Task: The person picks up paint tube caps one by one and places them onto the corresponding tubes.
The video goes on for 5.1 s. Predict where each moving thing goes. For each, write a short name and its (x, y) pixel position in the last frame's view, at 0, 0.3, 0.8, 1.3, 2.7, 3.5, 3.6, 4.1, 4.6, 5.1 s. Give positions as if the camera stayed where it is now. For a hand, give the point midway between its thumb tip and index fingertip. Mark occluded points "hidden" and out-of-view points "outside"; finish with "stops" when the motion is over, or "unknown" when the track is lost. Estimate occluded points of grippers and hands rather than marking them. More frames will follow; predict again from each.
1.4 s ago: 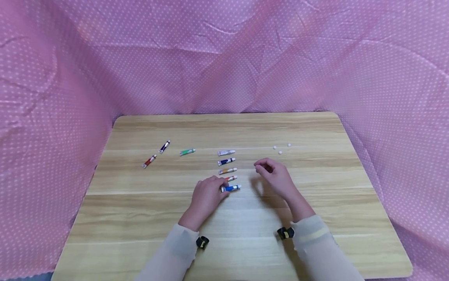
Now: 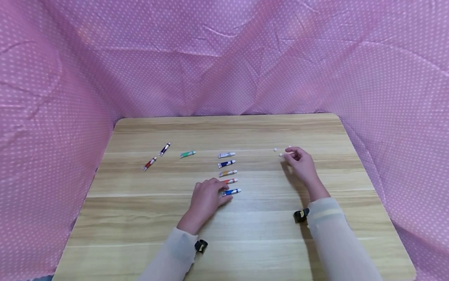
small white cap: (281, 155) (281, 155) (281, 155) (281, 155) (281, 155) (282, 155) (282, 155) (287, 152) (293, 151) (297, 147)
left hand: (227, 193) (223, 185) (202, 173) (170, 167) (148, 166) (148, 166) (147, 166) (146, 167) (144, 168) (149, 168)
right hand: (281, 153) (281, 154) (280, 154) (278, 153) (277, 154) (279, 154) (279, 154) (283, 150) (291, 148) (294, 143)

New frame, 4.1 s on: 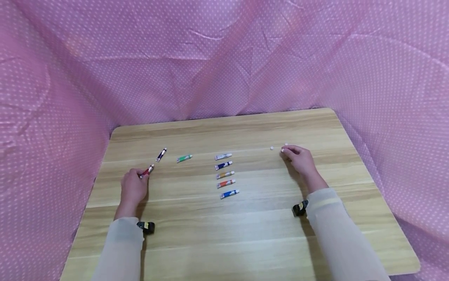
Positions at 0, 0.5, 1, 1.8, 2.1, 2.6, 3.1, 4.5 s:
red paint tube: (147, 172) (145, 173) (147, 174) (155, 178) (161, 180) (174, 181) (184, 178) (214, 180)
small white cap: (283, 150) (289, 149) (291, 145) (284, 143) (278, 143) (264, 152) (250, 162) (228, 176)
left hand: (143, 174) (141, 174) (145, 174) (153, 179) (158, 180) (171, 182) (181, 179) (211, 181)
right hand: (279, 148) (287, 146) (288, 140) (281, 141) (275, 142) (260, 151) (247, 161) (226, 176)

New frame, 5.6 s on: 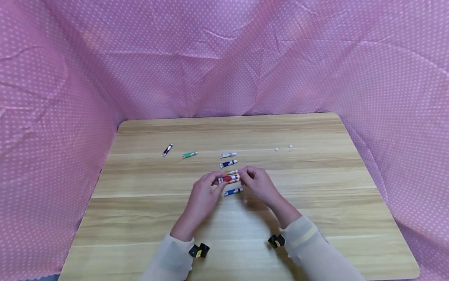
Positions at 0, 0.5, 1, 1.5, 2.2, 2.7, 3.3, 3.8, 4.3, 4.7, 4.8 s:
red paint tube: (228, 179) (231, 180) (230, 180) (230, 179) (235, 184) (236, 191) (235, 199) stops
small white cap: (239, 177) (242, 178) (242, 178) (242, 177) (244, 183) (246, 187) (244, 197) stops
left hand: (224, 179) (226, 180) (226, 180) (227, 180) (231, 186) (231, 192) (230, 201) stops
right hand: (236, 175) (240, 172) (238, 177) (239, 177) (242, 183) (245, 183) (266, 158) (284, 145) (294, 141) (290, 143) (290, 143)

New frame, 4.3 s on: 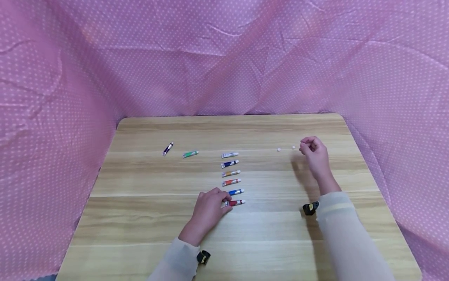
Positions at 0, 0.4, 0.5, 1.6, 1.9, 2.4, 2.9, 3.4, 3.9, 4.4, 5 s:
small white cap: (293, 148) (293, 148) (293, 148) (293, 148) (293, 148) (293, 148) (293, 148) (294, 147) (301, 144) (309, 144) (308, 146)
left hand: (230, 204) (229, 204) (229, 204) (184, 168) (175, 161) (178, 153) (185, 153) stops
right hand: (297, 143) (293, 144) (293, 144) (289, 146) (289, 147) (288, 148) (290, 147) (291, 146) (297, 142) (305, 142) (302, 143)

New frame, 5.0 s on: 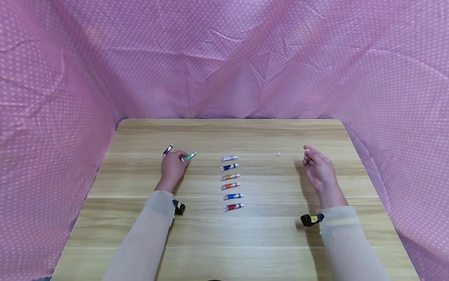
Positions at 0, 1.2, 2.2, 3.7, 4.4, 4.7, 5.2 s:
green paint tube: (189, 157) (196, 160) (221, 178) (236, 187) stops
small white cap: (307, 151) (286, 158) (256, 174) (246, 185) stops
left hand: (186, 158) (194, 162) (217, 179) (232, 187) (237, 191) stops
right hand: (301, 148) (283, 158) (253, 174) (243, 184) (249, 187) stops

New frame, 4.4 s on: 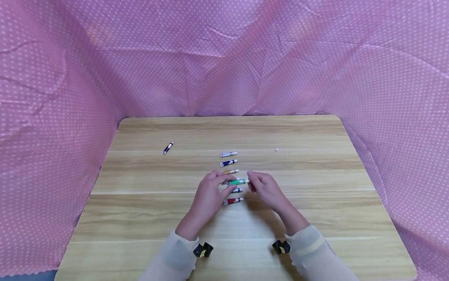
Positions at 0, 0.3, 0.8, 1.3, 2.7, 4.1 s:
green paint tube: (236, 182) (235, 181) (234, 182) (236, 183) (232, 209) (233, 213)
small white cap: (248, 181) (246, 180) (245, 180) (246, 182) (241, 207) (242, 211)
left hand: (234, 183) (231, 182) (231, 183) (233, 185) (228, 210) (230, 213)
right hand: (245, 180) (243, 179) (242, 180) (243, 181) (263, 157) (274, 148)

